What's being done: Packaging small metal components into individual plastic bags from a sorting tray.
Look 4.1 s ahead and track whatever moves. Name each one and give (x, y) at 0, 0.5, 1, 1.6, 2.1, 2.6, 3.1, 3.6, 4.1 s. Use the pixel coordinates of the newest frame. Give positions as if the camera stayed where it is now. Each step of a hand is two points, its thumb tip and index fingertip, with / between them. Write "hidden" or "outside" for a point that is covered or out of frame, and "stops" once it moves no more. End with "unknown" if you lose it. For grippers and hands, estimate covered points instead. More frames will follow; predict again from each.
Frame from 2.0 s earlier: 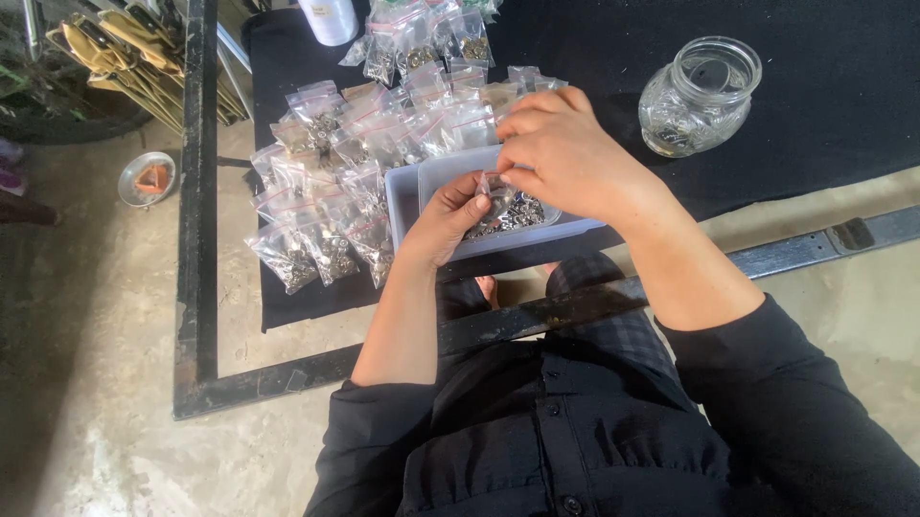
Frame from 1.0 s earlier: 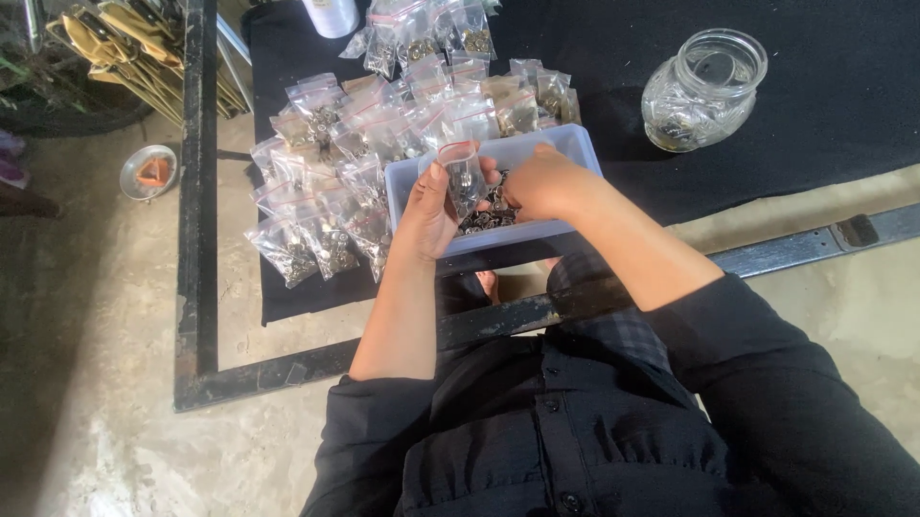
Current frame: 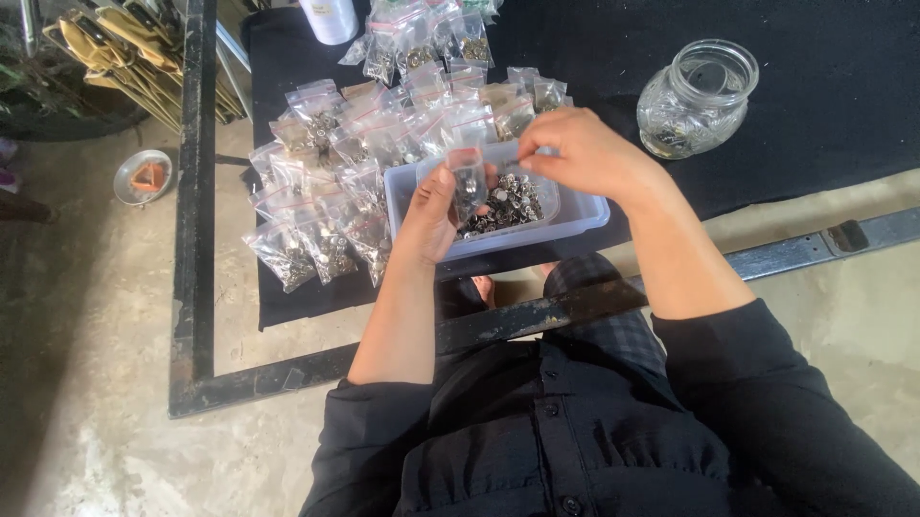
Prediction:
small zip bag of silver metal pieces: (467, 181) (489, 196) (480, 194) (479, 181) (493, 195) (503, 182) (534, 111) (549, 107) (550, 107)
left hand: (446, 169)/(475, 153) (476, 193)/(505, 180) (459, 177)/(498, 169) (510, 205)/(502, 198) (488, 179)/(494, 171) (487, 176)/(495, 176) (465, 165)/(471, 136) (469, 168)/(474, 142) (472, 167)/(477, 142)
right hand: (526, 161)/(523, 166) (507, 172)/(499, 174) (503, 167)/(481, 138) (489, 157)/(496, 153) (498, 173)/(499, 176) (486, 190)/(485, 174) (537, 102)/(537, 104) (568, 102)/(566, 111) (565, 103)/(560, 106)

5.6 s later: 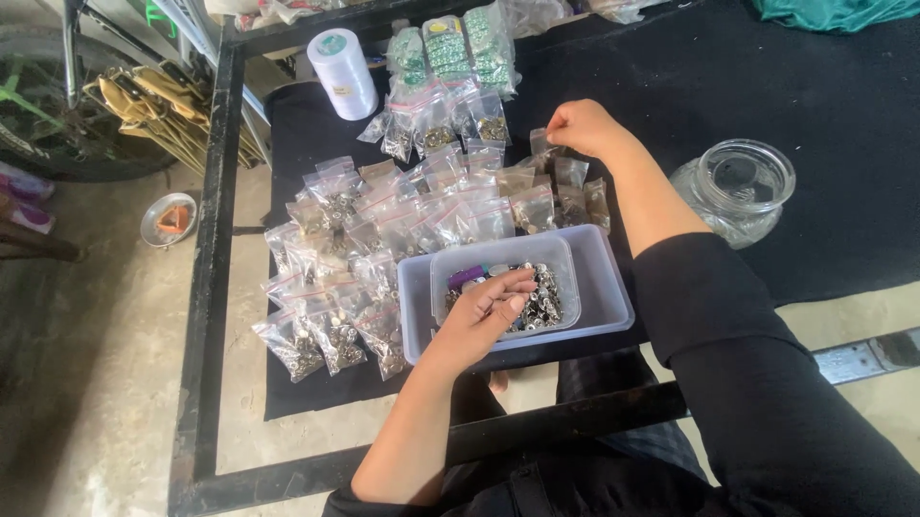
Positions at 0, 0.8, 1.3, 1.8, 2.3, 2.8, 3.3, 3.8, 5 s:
small zip bag of dark metal pieces: (543, 149) (505, 290) (497, 306) (499, 311) (505, 319) (506, 314) (509, 313) (509, 306) (465, 282)
left hand: (519, 298)/(532, 270) (522, 304)/(506, 252) (527, 304)/(517, 283) (530, 320)/(520, 300) (537, 324)/(524, 302) (540, 327)/(532, 302) (537, 330)/(530, 308) (537, 329)/(535, 303) (446, 272)/(461, 242)
right hand: (548, 139)/(548, 134) (510, 266)/(506, 257) (508, 290)/(499, 270) (512, 290)/(514, 288) (515, 302)/(526, 299) (517, 306)/(524, 302) (521, 316)/(527, 314) (520, 310)/(512, 287) (519, 304)/(513, 294)

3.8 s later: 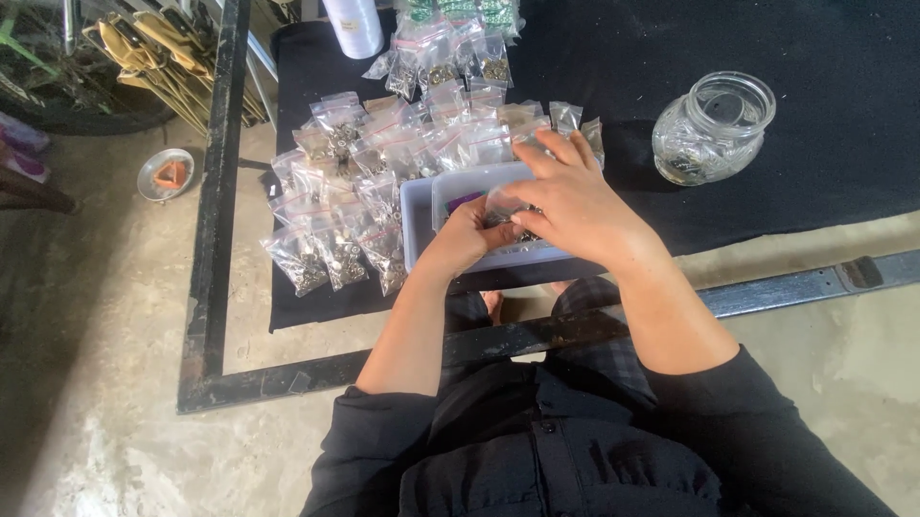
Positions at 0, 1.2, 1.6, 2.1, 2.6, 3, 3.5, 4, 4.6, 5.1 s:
small zip bag of dark metal pieces: (505, 208) (465, 188) (478, 197) (489, 202) (490, 204) (489, 205) (491, 208) (454, 186) (443, 184) (445, 183)
left hand: (530, 233)/(529, 211) (448, 174)/(462, 155) (434, 177)/(479, 157) (488, 198)/(499, 186) (490, 202)/(500, 192) (481, 199)/(499, 190) (512, 223)/(513, 205) (477, 184)/(465, 163) (464, 180)/(449, 159) (462, 179)/(447, 158)
right hand: (515, 216)/(508, 197) (514, 222)/(509, 215) (530, 182)/(512, 169) (524, 174)/(507, 162) (500, 182)/(491, 159) (508, 181)/(498, 178) (502, 185)/(500, 191) (505, 204)/(502, 203) (476, 227)/(467, 220) (480, 232)/(486, 228)

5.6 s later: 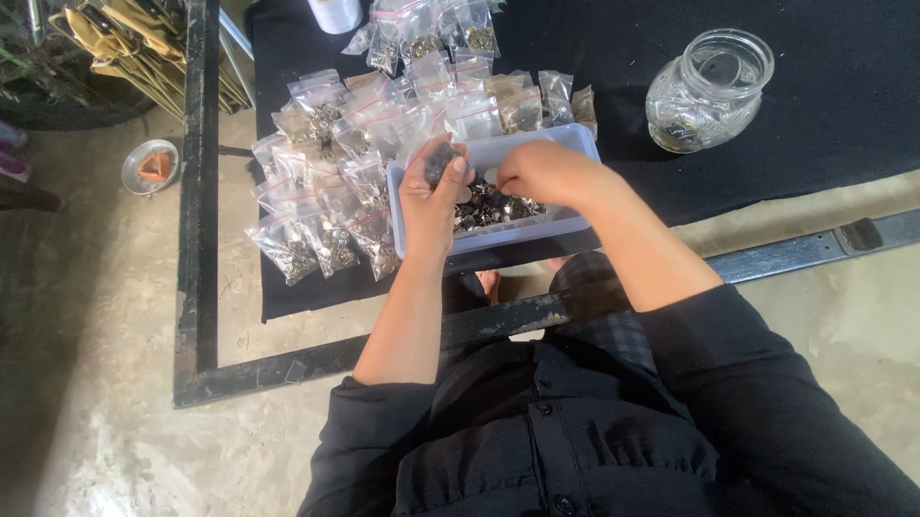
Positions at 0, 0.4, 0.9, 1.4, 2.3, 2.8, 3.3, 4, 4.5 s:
small zip bag of dark metal pieces: (438, 161) (468, 166) (482, 175) (487, 176) (470, 166) (442, 160) (443, 159) (441, 161) (459, 165)
small black metal button: hidden (520, 152) (509, 132) (500, 153) hidden hidden hidden hidden hidden
left hand: (460, 158)/(447, 137) (441, 158)/(463, 135) (474, 176)/(492, 154) (491, 184)/(498, 163) (507, 183)/(497, 162) (471, 160)/(456, 136) (469, 161)/(454, 137) (465, 161)/(451, 138) (456, 160)/(463, 133)
right hand: (503, 191)/(503, 191) (528, 141)/(513, 134) (521, 129)/(508, 123) (513, 148)/(501, 149) (493, 140)/(476, 141) (504, 206)/(497, 203) (502, 208)/(499, 206) (503, 211)/(503, 209) (521, 143)/(512, 138)

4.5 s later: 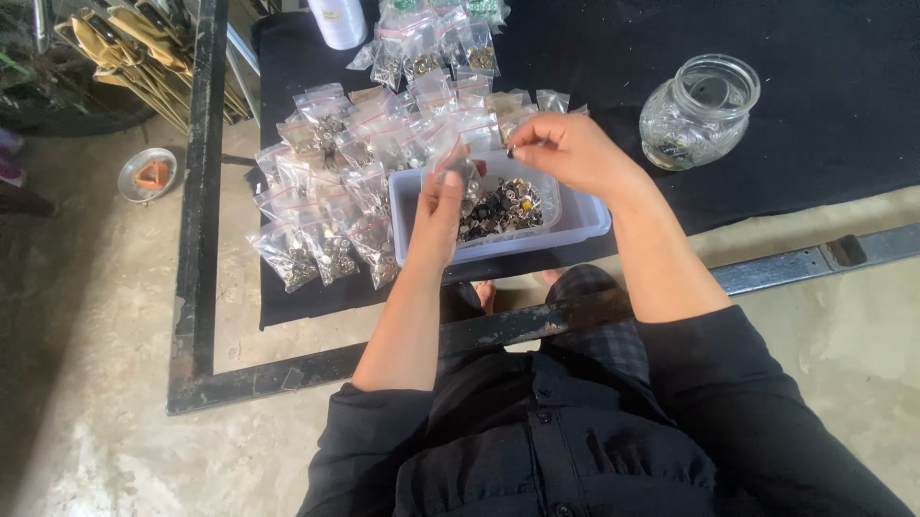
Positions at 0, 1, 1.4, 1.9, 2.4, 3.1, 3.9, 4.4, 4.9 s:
small zip bag of dark metal pieces: (459, 175) (452, 175) (450, 174) (445, 172) (446, 174) (448, 176) (483, 184) stops
left hand: (455, 170)/(462, 144) (438, 170)/(450, 150) (438, 171)/(448, 150) (429, 169)/(439, 145) (430, 171)/(440, 146) (433, 172)/(445, 149) (479, 192)/(488, 170) (474, 193)/(485, 170) (488, 205)/(498, 187)
right hand: (518, 155)/(510, 150) (496, 208)/(494, 200) (482, 204)/(490, 200) (489, 205)/(490, 209) (481, 213)/(484, 207) (491, 209)/(491, 210) (507, 154)/(493, 141) (500, 161)/(483, 153) (503, 182)/(503, 183)

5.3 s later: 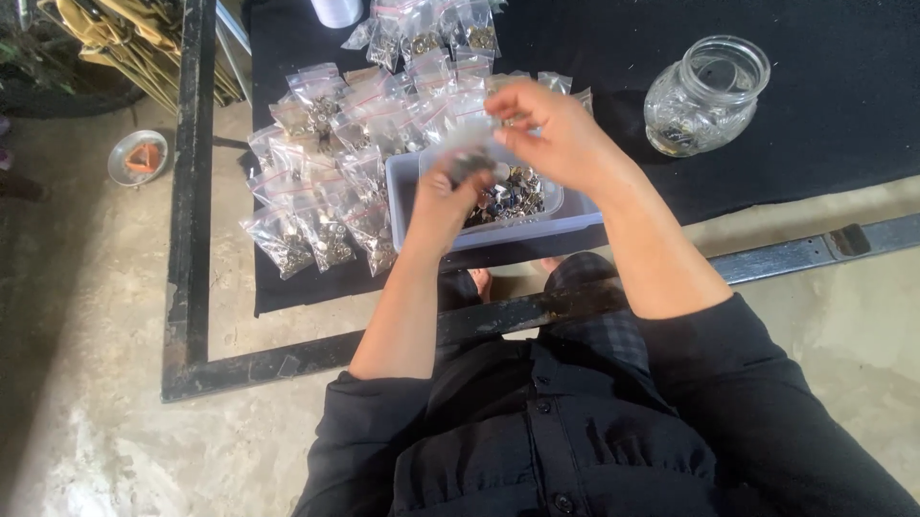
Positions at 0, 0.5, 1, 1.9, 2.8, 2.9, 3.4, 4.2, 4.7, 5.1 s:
small zip bag of dark metal pieces: (463, 159) (410, 148) (434, 148) (448, 156) (426, 147) (422, 147) (405, 150) (449, 161) stops
left hand: (494, 174)/(483, 154) (434, 145)/(422, 136) (465, 155)/(441, 133) (476, 160)/(458, 144) (450, 152)/(444, 135) (443, 147)/(437, 138) (425, 148)/(416, 132) (469, 165)/(454, 154) (484, 169)/(462, 152) (481, 165)/(462, 149)
right hand: (494, 138)/(488, 121) (495, 177)/(498, 178) (485, 157)/(478, 146) (452, 141)/(459, 118) (490, 128)/(472, 117) (490, 149)/(480, 151) (449, 202)/(446, 195) (492, 138)/(485, 121) (462, 148)/(460, 138) (472, 145)/(469, 138)

